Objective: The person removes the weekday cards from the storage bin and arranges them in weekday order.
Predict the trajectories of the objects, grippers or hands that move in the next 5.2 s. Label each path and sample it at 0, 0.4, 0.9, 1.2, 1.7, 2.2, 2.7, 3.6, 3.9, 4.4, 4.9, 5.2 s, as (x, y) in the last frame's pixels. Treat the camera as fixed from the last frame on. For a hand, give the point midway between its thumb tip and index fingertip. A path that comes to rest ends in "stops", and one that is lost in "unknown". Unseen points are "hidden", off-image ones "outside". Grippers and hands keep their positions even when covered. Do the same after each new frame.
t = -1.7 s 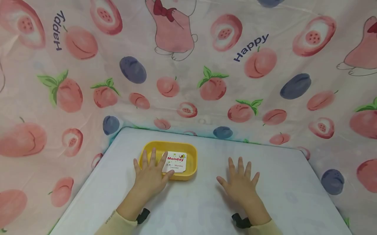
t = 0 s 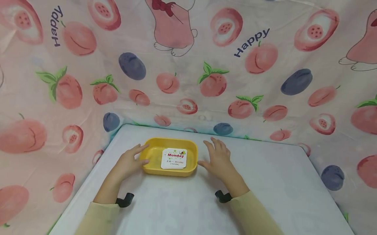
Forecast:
right hand: (202, 151) (191, 150) (179, 152) (175, 155) (173, 157) (173, 158) (173, 157) (172, 157) (173, 153) (176, 149) (178, 148) (181, 146)

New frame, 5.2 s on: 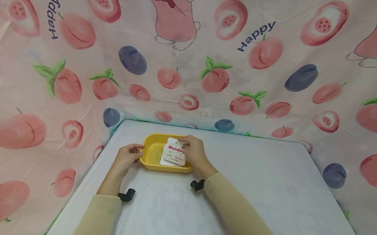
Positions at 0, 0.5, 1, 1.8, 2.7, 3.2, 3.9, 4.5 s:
white Monday card: (176, 152) (179, 148) (190, 146) (209, 150) (212, 157) stops
right hand: (182, 142) (187, 138) (199, 137) (216, 140) (217, 148) stops

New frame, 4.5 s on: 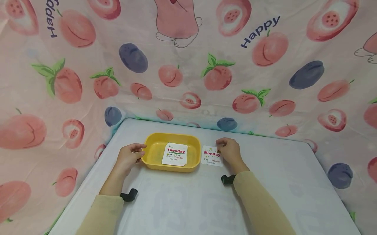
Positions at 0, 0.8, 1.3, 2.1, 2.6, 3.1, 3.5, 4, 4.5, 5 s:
right hand: (218, 145) (216, 137) (205, 136) (184, 146) (174, 150) stops

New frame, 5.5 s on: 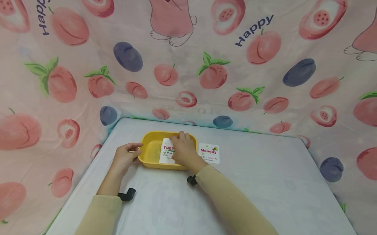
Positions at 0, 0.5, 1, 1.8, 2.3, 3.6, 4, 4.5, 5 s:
white Tuesday card: (171, 151) (172, 151) (172, 151) (179, 147) (191, 142) (226, 152) (231, 155) stops
right hand: (172, 147) (175, 145) (178, 141) (186, 137) (199, 133) (233, 142) (237, 145) (237, 148) (236, 149)

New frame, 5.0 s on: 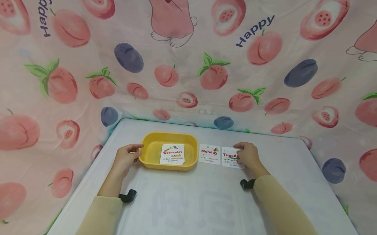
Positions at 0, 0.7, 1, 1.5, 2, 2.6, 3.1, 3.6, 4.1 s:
right hand: (237, 150) (237, 148) (237, 145) (232, 142) (221, 140) (203, 142) (188, 144) (177, 148) (173, 150)

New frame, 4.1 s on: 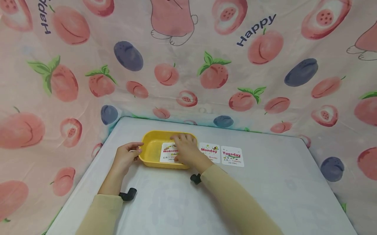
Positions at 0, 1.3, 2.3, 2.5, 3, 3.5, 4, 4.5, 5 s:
white Wednesday card: (172, 153) (172, 152) (172, 151) (172, 151) (173, 150) (174, 150) (178, 148) (182, 147) (194, 144)
right hand: (173, 148) (172, 151) (173, 151) (173, 150) (174, 146) (178, 143) (183, 140) (190, 137) (201, 135)

